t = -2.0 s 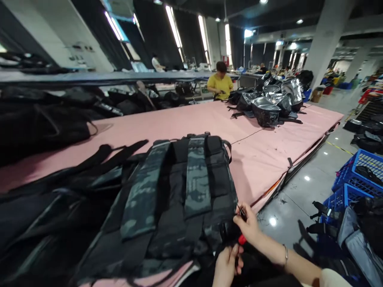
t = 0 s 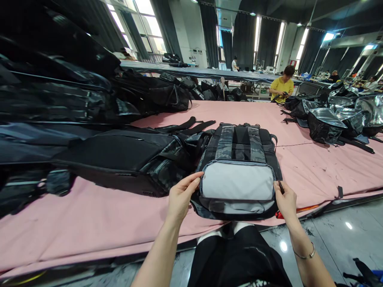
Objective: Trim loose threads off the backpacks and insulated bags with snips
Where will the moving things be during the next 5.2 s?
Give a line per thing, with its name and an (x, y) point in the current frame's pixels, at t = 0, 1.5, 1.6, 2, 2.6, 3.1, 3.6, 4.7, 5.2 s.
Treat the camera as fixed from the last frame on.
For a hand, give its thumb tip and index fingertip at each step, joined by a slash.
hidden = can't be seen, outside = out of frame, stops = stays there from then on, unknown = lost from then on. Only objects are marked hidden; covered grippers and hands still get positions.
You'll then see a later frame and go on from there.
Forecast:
black and camouflage backpack: (238, 167) hidden (247, 183) (245, 179) (237, 171) (235, 173) (234, 171) (226, 185) (233, 180)
red and black thread snips: (281, 189) hidden (272, 240) (265, 241) (255, 209) (228, 216) (227, 216) hidden hidden
left hand: (202, 180)/(201, 175) (152, 251)/(157, 254) (155, 245)/(163, 249) (144, 252)/(147, 246) (219, 210)/(225, 204) (220, 223)/(225, 232) (221, 223)/(225, 230) (226, 232)/(232, 234) unknown

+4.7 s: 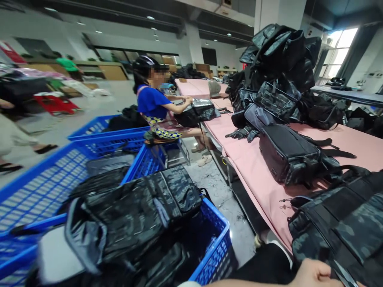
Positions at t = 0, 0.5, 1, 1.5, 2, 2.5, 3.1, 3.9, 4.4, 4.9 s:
black and camouflage backpack: (347, 235) (367, 243) outside outside outside outside outside outside outside outside

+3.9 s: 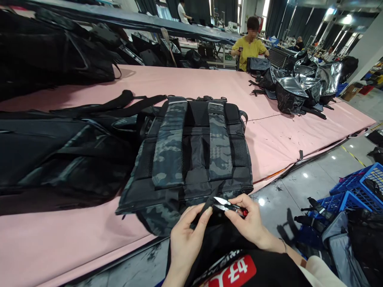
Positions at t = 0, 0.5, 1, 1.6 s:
red and black thread snips: (230, 206) (232, 207) (222, 204) (223, 192)
left hand: (210, 211)/(210, 207) (211, 213)/(212, 209) (205, 219)/(209, 220) (209, 214)/(208, 203)
right hand: (226, 211)/(229, 207) (227, 211)/(228, 207) (224, 205)/(222, 205) (217, 198)/(220, 201)

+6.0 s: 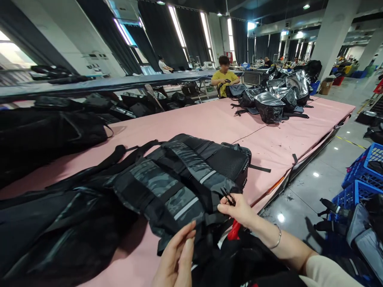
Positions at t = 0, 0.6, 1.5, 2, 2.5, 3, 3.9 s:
black and camouflage backpack: (183, 183) (186, 190) (185, 189) (185, 189) (185, 188) (187, 187) (185, 191)
red and black thread snips: (229, 198) (227, 212) (227, 216) (228, 208) (218, 211) (215, 216) (209, 218)
left hand: (191, 239)/(191, 226) (211, 230)/(207, 224) (208, 231)/(205, 225) (203, 229)/(202, 224) (199, 235)/(182, 231) (182, 241)/(180, 235) (183, 246)/(187, 232)
right hand: (217, 207)/(222, 207) (214, 215)/(216, 223) (225, 220)/(221, 215) (224, 213)/(222, 209) (213, 216)/(213, 210) (210, 223)/(208, 216) (197, 229)/(198, 220)

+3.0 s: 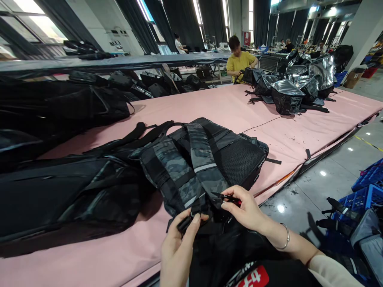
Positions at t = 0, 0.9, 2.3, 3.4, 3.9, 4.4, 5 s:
red and black thread snips: (227, 199) (223, 199) (235, 188) (238, 213) (242, 201) (241, 206) (233, 217)
left hand: (197, 216)/(194, 210) (198, 221)/(201, 208) (213, 216)/(209, 203) (214, 205)/(209, 205) (212, 223)/(205, 207) (210, 226)/(212, 228) (223, 233)/(222, 232)
right hand: (223, 204)/(221, 197) (211, 208)/(212, 199) (219, 197)/(219, 193) (220, 226)/(224, 208) (232, 207)/(231, 212) (230, 211)/(231, 211) (236, 219)/(234, 219)

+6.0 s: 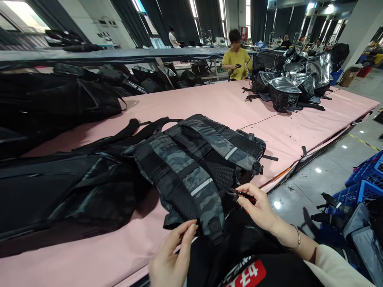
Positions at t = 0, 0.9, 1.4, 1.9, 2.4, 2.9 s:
black and camouflage backpack: (199, 169) (201, 173) (208, 168) (207, 160) (205, 158) (203, 157)
red and black thread snips: (243, 195) (220, 236) (219, 221) (210, 196) (216, 224) (210, 233)
left hand: (192, 231)/(192, 225) (179, 224)/(181, 227) (79, 258)/(92, 261) outside (205, 248)/(202, 228) (191, 249)/(189, 240)
right hand: (238, 199)/(236, 193) (214, 238)/(202, 237) (222, 220)/(203, 211) (212, 194)/(200, 188) (204, 239)/(210, 239) (209, 239)/(204, 234)

